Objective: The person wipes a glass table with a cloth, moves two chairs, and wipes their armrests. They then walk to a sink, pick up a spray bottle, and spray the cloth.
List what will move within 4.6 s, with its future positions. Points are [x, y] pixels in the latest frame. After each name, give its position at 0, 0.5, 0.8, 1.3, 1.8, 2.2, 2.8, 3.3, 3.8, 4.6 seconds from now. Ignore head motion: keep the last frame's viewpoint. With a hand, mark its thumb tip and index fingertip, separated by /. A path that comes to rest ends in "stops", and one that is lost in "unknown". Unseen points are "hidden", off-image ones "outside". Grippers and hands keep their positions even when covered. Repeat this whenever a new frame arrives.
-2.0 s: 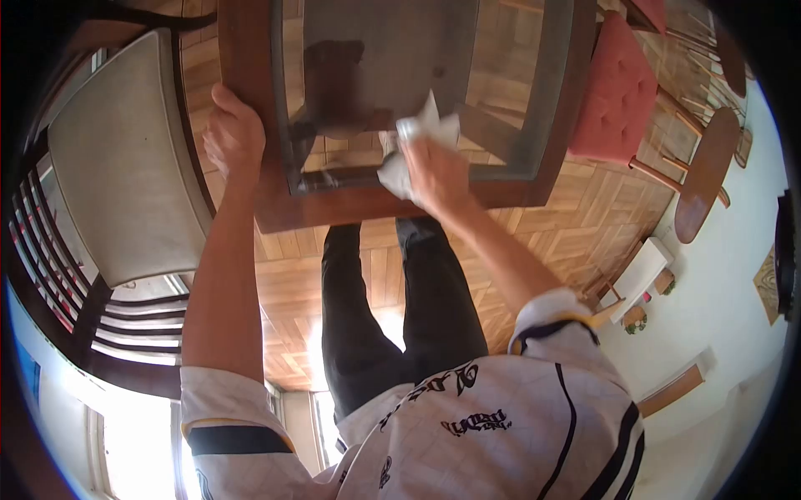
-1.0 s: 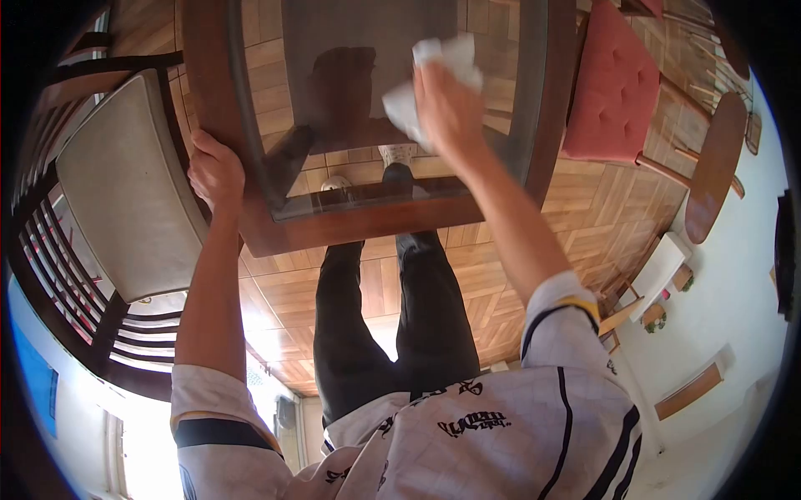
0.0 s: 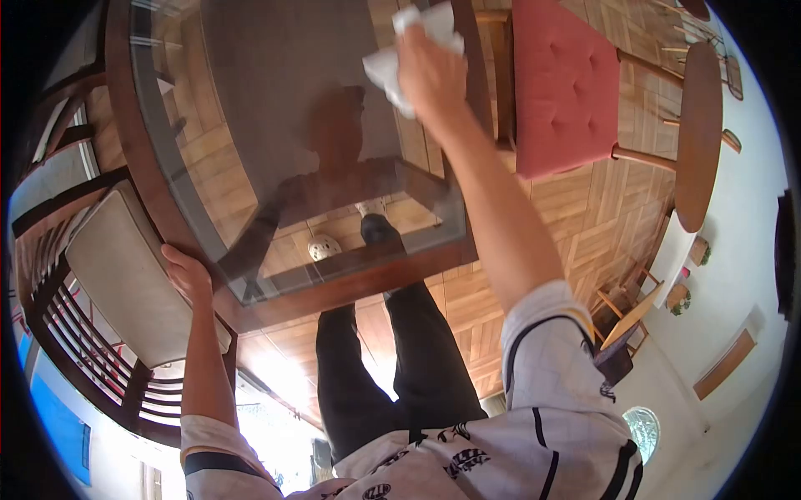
crumpled white wiping cloth: [407, 56] [419, 52] outside [209, 162] [182, 84] [216, 81] [168, 150] outside outside [191, 83]
left hand: [167, 244]/[180, 253] [164, 245]/[183, 251] [166, 245]/[184, 250] [166, 247]/[184, 250] [163, 247]/[184, 251] [165, 247]/[185, 250] [168, 247]/[185, 251] [194, 243]/[206, 253] [168, 256]/[182, 256] [167, 259]/[183, 261]
right hand: [406, 49]/[416, 53] [411, 40]/[423, 47] outside [211, 115]/[207, 120] [240, 32]/[210, 26] [217, 104]/[212, 95] [168, 164]/[167, 159] outside outside [197, 90]/[195, 79]

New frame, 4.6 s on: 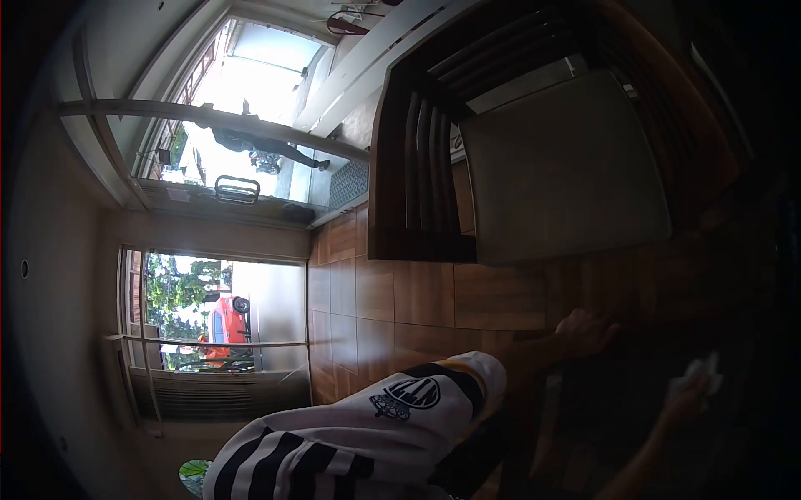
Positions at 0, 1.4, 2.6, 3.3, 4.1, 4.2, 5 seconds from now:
crumpled white wiping cloth: [701, 375] [574, 406] [562, 462] [696, 482] [697, 457] hidden [715, 402]
left hand: [615, 326]/[602, 326] [626, 338]/[606, 334] [626, 333]/[611, 319] [617, 320]/[600, 306] [622, 332]/[608, 330] [620, 331]/[609, 326] [622, 328]/[605, 334]
right hand: [694, 378]/[701, 376] [568, 403]/[571, 402] [556, 460]/[560, 457] [693, 477]/[688, 476] [696, 459]/[696, 454] unknown

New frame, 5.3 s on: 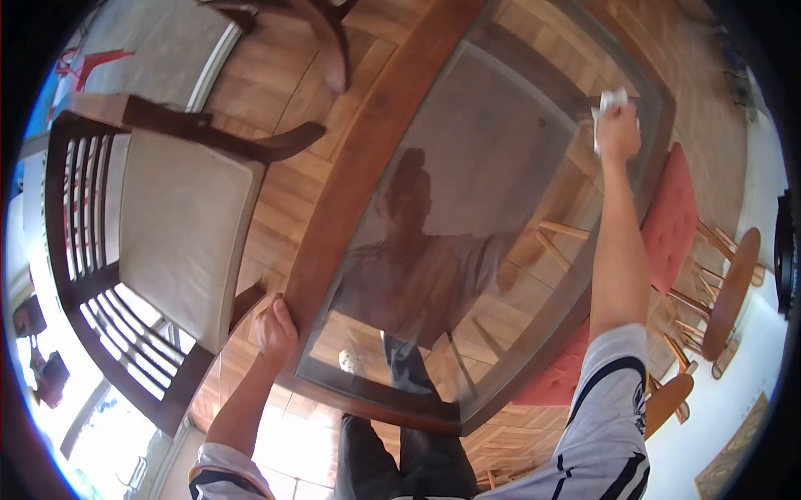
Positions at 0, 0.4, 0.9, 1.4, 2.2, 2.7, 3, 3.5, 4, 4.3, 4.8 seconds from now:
crumpled white wiping cloth: [612, 115] [407, 76] [274, 349] outside hidden hidden hidden hidden hidden hidden hidden
left hand: [281, 300]/[286, 307] [279, 300]/[286, 301] [219, 412]/[227, 383] outside unknown
right hand: [609, 105]/[613, 111] [388, 72]/[402, 65] [275, 364]/[271, 361] outside unknown

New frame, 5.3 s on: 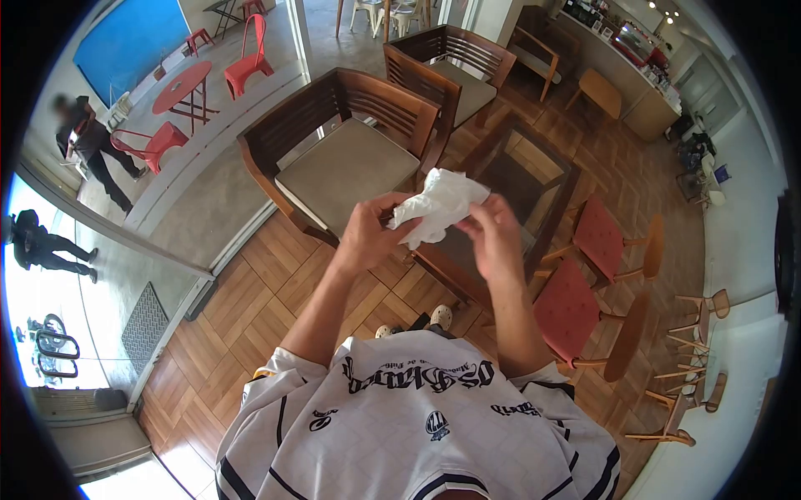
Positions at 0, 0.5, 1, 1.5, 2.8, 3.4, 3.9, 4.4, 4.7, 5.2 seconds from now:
crumpled white wiping cloth: [437, 206] [444, 250] [501, 255] [453, 250] [443, 207] [498, 291] [537, 253] [490, 154] [529, 178] [513, 186]
left hand: [420, 223]/[418, 203] [412, 206]/[420, 214] [372, 292]/[375, 297] [388, 315]/[389, 320] [373, 311]/[376, 318] [420, 212]/[412, 215] [448, 173]/[436, 181] stops
right hand: [478, 200]/[477, 186] [468, 233]/[460, 229] [505, 257]/[509, 256] [453, 254]/[456, 249] [433, 210]/[433, 207] [491, 290]/[495, 286] [536, 251]/[541, 248] [488, 157]/[486, 160] [518, 178]/[516, 180] [514, 190]/[518, 182]

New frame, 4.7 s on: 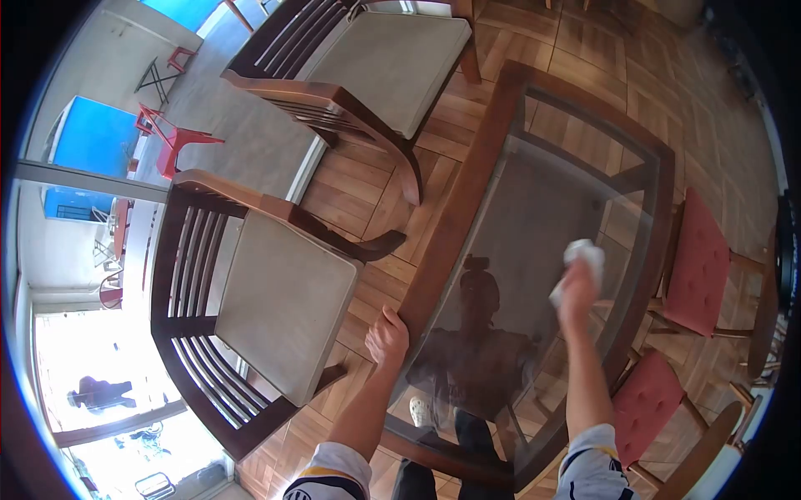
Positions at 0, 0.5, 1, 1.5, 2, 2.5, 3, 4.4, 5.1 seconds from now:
crumpled white wiping cloth: [579, 266] [536, 328] [486, 301] [437, 381] [401, 413] [496, 371] [624, 322] [458, 224] [472, 269]
right hand: [555, 273]/[550, 278] [539, 337]/[549, 313] [449, 342]/[474, 310] [398, 401]/[420, 381] [369, 431]/[393, 411] [446, 394]/[487, 374] [587, 320]/[620, 315] [454, 251]/[457, 221] [474, 280]/[484, 249]

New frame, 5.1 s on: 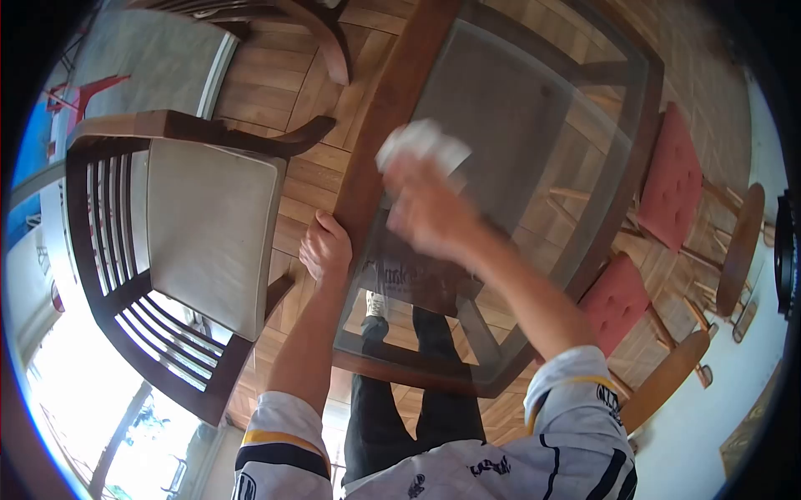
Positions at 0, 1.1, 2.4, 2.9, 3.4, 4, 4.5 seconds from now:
crumpled white wiping cloth: [423, 154] outside outside outside [658, 441] [751, 354] [763, 293]
wooden chair with red cushion: [621, 322] [621, 322] [621, 322] [608, 329] [594, 306] [602, 327] [626, 337]
left hand: [321, 212]/[327, 227] [449, 471]/[455, 458] outside [640, 438]/[648, 430] [643, 407]/[646, 398] [683, 384]/[679, 382] [718, 356]/[715, 356]
right hand: [427, 169]/[438, 127] outside outside outside [662, 441]/[662, 438] [755, 353]/[757, 346] [766, 291]/[766, 284]

